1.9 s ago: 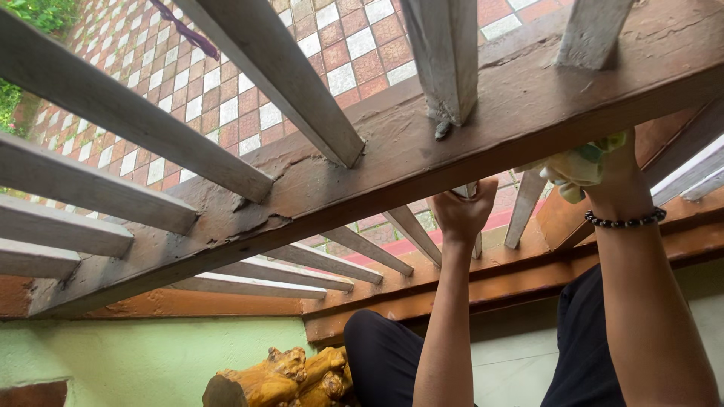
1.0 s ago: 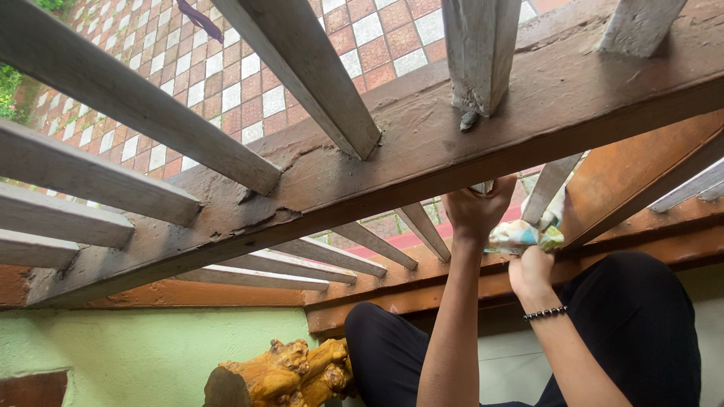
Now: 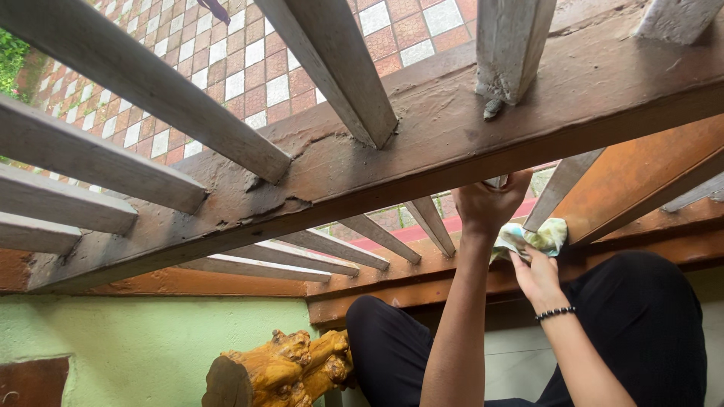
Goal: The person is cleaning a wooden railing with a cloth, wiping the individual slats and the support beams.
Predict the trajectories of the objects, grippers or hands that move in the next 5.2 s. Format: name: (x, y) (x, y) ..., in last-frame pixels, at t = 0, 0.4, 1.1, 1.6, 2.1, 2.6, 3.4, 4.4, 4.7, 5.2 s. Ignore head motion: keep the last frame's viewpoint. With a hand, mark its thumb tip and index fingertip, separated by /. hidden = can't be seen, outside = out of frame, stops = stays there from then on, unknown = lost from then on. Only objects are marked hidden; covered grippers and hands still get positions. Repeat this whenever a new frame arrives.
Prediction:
yellow and blue patterned cloth: (532, 237) (527, 233) (603, 206) (517, 246) (530, 240) (555, 216) (542, 232) (544, 224) (541, 233) (535, 233)
left hand: (522, 167)/(512, 166) (519, 165)/(510, 167) (520, 165)/(510, 166) (518, 163)/(510, 168) (521, 164)/(512, 167) (519, 160)/(511, 162) (525, 164)/(514, 173) (524, 163)/(512, 180) stops
right hand: (528, 247)/(527, 237) (536, 232)/(531, 223) (588, 225)/(610, 192) (519, 247)/(535, 235) (528, 239)/(537, 228) (547, 224)/(573, 204) (536, 239)/(560, 223) (550, 222)/(566, 209) (544, 226)/(548, 216) (553, 201)/(547, 206)

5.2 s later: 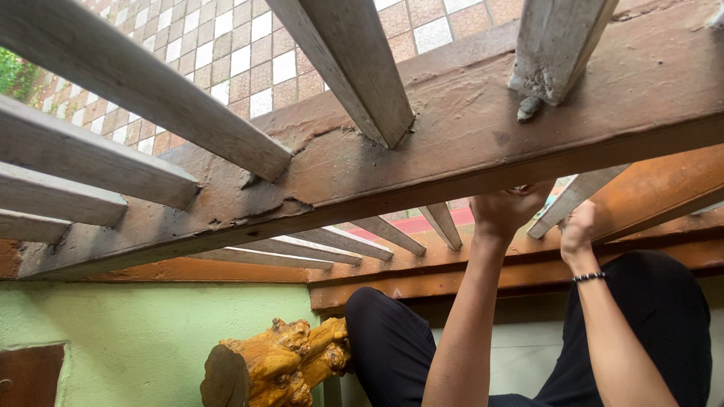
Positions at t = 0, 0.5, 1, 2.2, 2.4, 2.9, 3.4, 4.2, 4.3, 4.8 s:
yellow and blue patterned cloth: (547, 232) (541, 232) (535, 232) (639, 175) (593, 201) (599, 235) (582, 209) (555, 195) (555, 201) (538, 201)
left hand: (548, 166)/(533, 178) (554, 165)/(538, 181) (557, 166)/(542, 180) (541, 169)/(531, 174) (538, 167)/(527, 176) (581, 290)/(549, 253) (577, 253)/(565, 223) (534, 202)/(520, 169) (531, 227)/(512, 192) (523, 207)/(512, 190)
right hand: (569, 200)/(562, 205) (554, 189)/(552, 187) (551, 192)/(554, 200) (595, 194)/(628, 182) (563, 215)/(585, 207) (604, 289)/(653, 246) (576, 237)/(602, 212) (575, 184)/(594, 175) (560, 209)/(575, 203) (551, 194)/(577, 183)

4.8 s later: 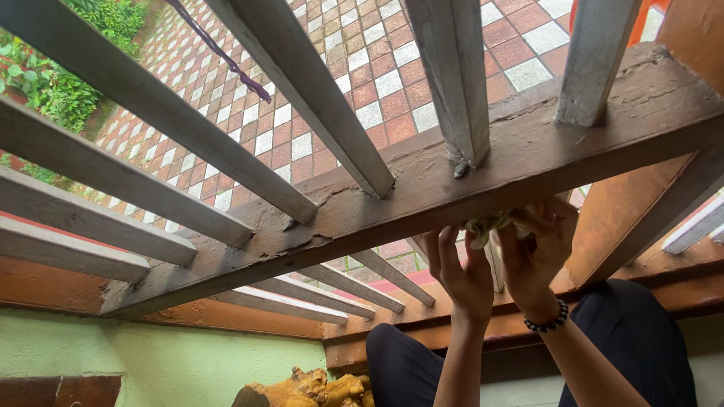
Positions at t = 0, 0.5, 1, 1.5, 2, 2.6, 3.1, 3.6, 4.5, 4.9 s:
yellow and blue patterned cloth: (484, 226) (504, 279) (531, 322) (542, 319) (527, 304) (507, 285) (528, 310) (512, 301) (518, 289) (491, 235)
left hand: (473, 231)/(462, 218) (479, 285)/(481, 266) (512, 315)/(492, 269) (506, 332)/(502, 307) (528, 329)/(503, 287) (483, 303)/(497, 289) (447, 298)/(448, 283) (404, 308)/(405, 280) (425, 306)/(444, 285) (477, 252)/(495, 229)
right hand: (496, 221)/(510, 213) (506, 299)/(519, 267) (536, 297)/(522, 287) (602, 264)/(581, 263) (556, 278)/(555, 254) (510, 313)/(523, 290) (617, 255)/(618, 246) (581, 294)/(571, 278) (574, 286)/(562, 280) (490, 253)/(489, 231)

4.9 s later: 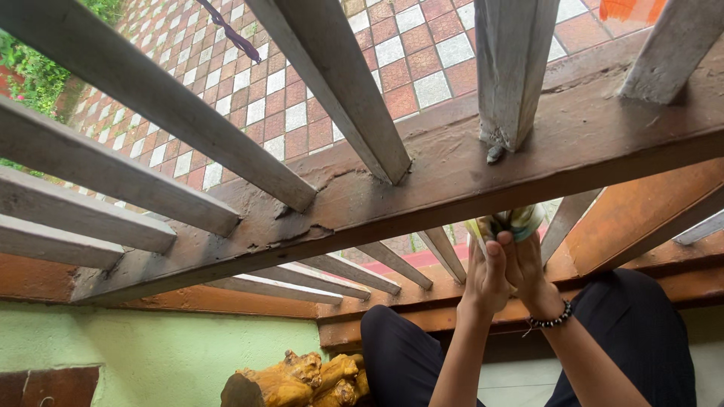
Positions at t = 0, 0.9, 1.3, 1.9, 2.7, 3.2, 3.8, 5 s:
yellow and blue patterned cloth: (503, 225) (497, 227) (488, 227) (492, 244) (491, 257) (496, 241) (500, 287) (492, 270)
left hand: (491, 244)/(509, 219) (465, 246)/(493, 222) (512, 224)/(514, 201) (496, 257)/(500, 238) (474, 271)/(494, 261) (497, 302)/(507, 245) (478, 291)/(499, 274) (459, 249)/(490, 241)
right hand: (500, 244)/(501, 220) (475, 248)/(488, 213) (506, 219)/(511, 193) (511, 257)/(498, 261) (491, 274)/(477, 274) (505, 296)/(491, 264) (505, 292)/(504, 280) (499, 266)/(493, 262)

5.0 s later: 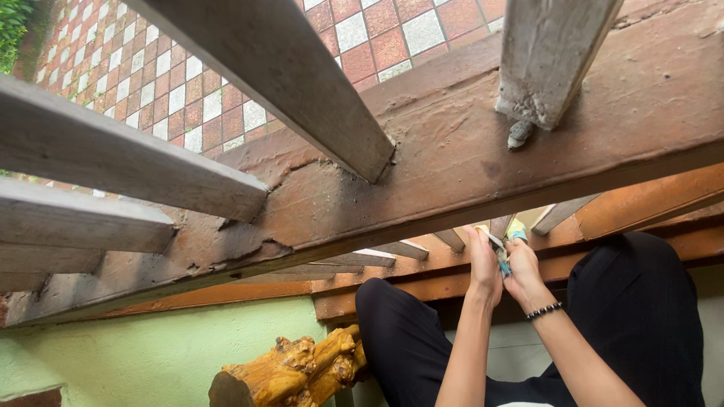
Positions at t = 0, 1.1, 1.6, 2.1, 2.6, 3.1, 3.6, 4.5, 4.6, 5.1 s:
yellow and blue patterned cloth: (501, 244) (555, 228) (490, 228) (498, 227) (535, 281) (460, 239) (441, 226) (438, 224) (440, 225) (450, 234)
left hand: (465, 227)/(500, 215) (485, 288)/(488, 256) (492, 313)/(493, 287) (492, 324)/(489, 299) (526, 316)/(502, 278) (429, 281)/(410, 241) (444, 263)/(428, 204) (453, 262)/(422, 212) (448, 257)/(415, 207) (463, 270)/(445, 233)
right hand: (508, 238)/(500, 233) (562, 253)/(560, 234) (513, 210)/(506, 216) (512, 208)/(502, 211) (574, 275)/(558, 255) (515, 270)/(512, 267) (435, 236)/(438, 210) (439, 244)/(435, 228) (440, 237)/(432, 224) (446, 267)/(450, 236)

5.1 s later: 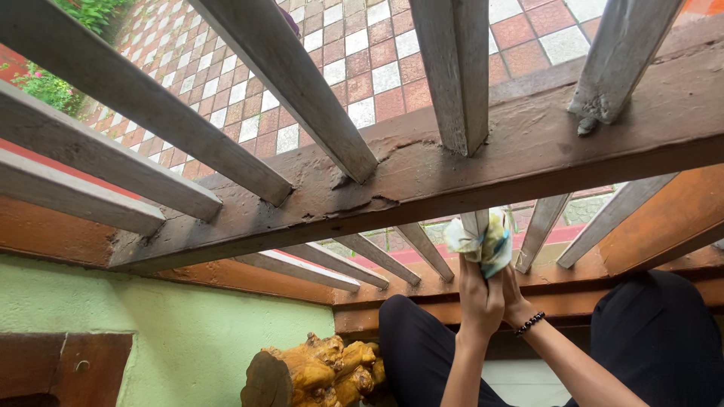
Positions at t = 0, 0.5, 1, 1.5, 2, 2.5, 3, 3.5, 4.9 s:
yellow and blue patterned cloth: (481, 239) (492, 217) (486, 233) (479, 229) (482, 236) (476, 246) (482, 250) (481, 252) (500, 269)
left hand: (495, 262)/(481, 231) (508, 233)/(481, 197) (474, 287)/(463, 263) (451, 294)/(437, 274) (458, 288)/(446, 268) (456, 292)/(444, 274) (455, 299)/(444, 282) (455, 299)/(446, 283) (438, 321)/(427, 302)
right hand: (472, 273)/(477, 246) (487, 235)/(479, 226) (490, 199)/(495, 191) (492, 213)/(493, 205) (475, 244)/(474, 238) (470, 261)/(465, 256) (478, 258)/(471, 253) (492, 234)/(489, 227) (506, 291)/(487, 282)

